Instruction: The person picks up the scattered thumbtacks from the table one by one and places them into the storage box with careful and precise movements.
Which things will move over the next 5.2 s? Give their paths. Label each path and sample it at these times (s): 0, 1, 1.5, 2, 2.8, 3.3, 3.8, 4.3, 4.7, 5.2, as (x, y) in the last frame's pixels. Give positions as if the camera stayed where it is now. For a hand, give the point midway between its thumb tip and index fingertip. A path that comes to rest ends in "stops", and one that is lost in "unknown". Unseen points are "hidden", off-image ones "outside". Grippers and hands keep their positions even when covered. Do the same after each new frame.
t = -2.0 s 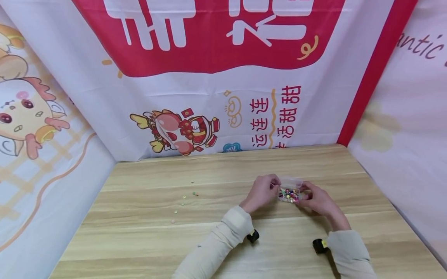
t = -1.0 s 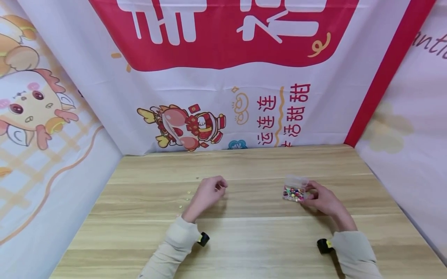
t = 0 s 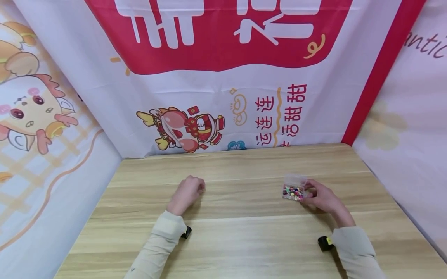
orange thumbtack: hidden hidden (220, 190) (237, 191) (267, 189) (285, 189) hidden hidden hidden hidden
left hand: (199, 190) (199, 190) (216, 189) (233, 192) (263, 190) (281, 190) (285, 187) (264, 184) (238, 184) (200, 185)

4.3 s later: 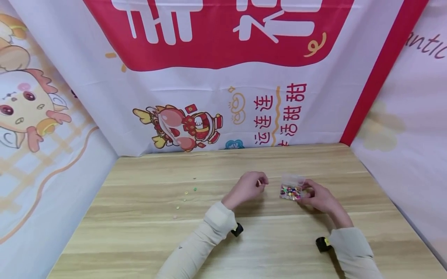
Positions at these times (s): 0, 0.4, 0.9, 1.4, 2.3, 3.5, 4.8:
green thumbtack: (195, 189) (195, 189) hidden hidden (227, 189) (281, 188) hidden
left hand: (262, 184) (236, 184) (197, 185) (192, 189) (223, 188) (277, 188) (272, 184)

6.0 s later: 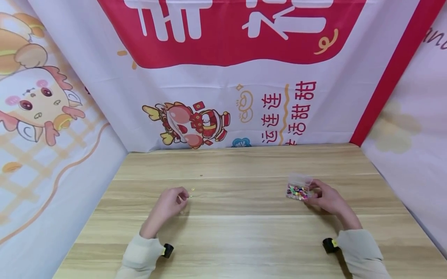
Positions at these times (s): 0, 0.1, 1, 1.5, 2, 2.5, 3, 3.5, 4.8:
white thumbtack: hidden hidden hidden (213, 200) (234, 200) (257, 200) (274, 196) (290, 192) hidden
left hand: (184, 199) (182, 204) (185, 209) (211, 201) (231, 200) (253, 198) (271, 193) (286, 191) (275, 183)

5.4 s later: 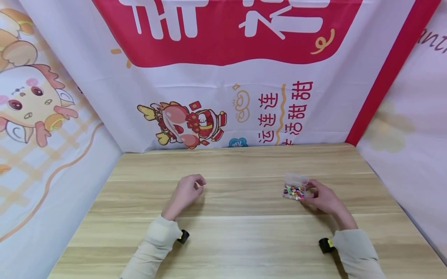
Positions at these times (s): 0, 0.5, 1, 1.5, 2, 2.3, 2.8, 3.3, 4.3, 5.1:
yellow thumbtack: hidden hidden (188, 193) (194, 190) (220, 191) (235, 193) (261, 193) (282, 192) hidden hidden
left hand: (201, 186) (186, 190) (186, 191) (190, 188) (216, 190) (232, 192) (258, 193) (278, 191) (272, 184) (204, 186)

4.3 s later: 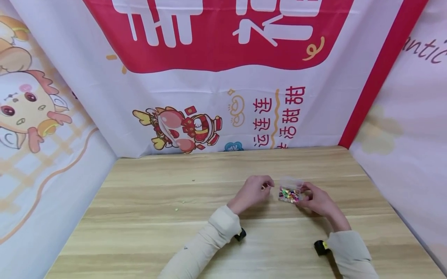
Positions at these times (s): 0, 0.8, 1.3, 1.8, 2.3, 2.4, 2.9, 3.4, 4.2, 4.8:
pale yellow thumbtack: (183, 201) (183, 201) (183, 201) (184, 202) (193, 199) (198, 200) (229, 198) (263, 196) (288, 191) hidden
left hand: (268, 187) (200, 189) (179, 200) (179, 201) (190, 198) (194, 198) (225, 198) (259, 196) (285, 192) (279, 190)

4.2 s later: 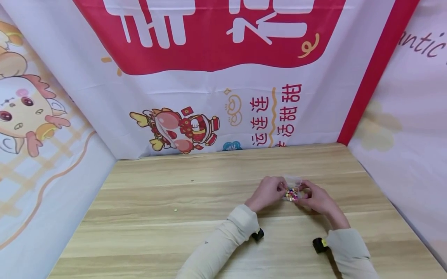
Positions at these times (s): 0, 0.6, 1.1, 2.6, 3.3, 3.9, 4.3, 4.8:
pale green thumbtack: (175, 209) (175, 209) (175, 209) (176, 209) (190, 208) (229, 200) (257, 194) (277, 189)
left hand: (283, 190) (277, 189) (235, 192) (172, 210) (187, 207) (226, 199) (254, 194) (274, 190)

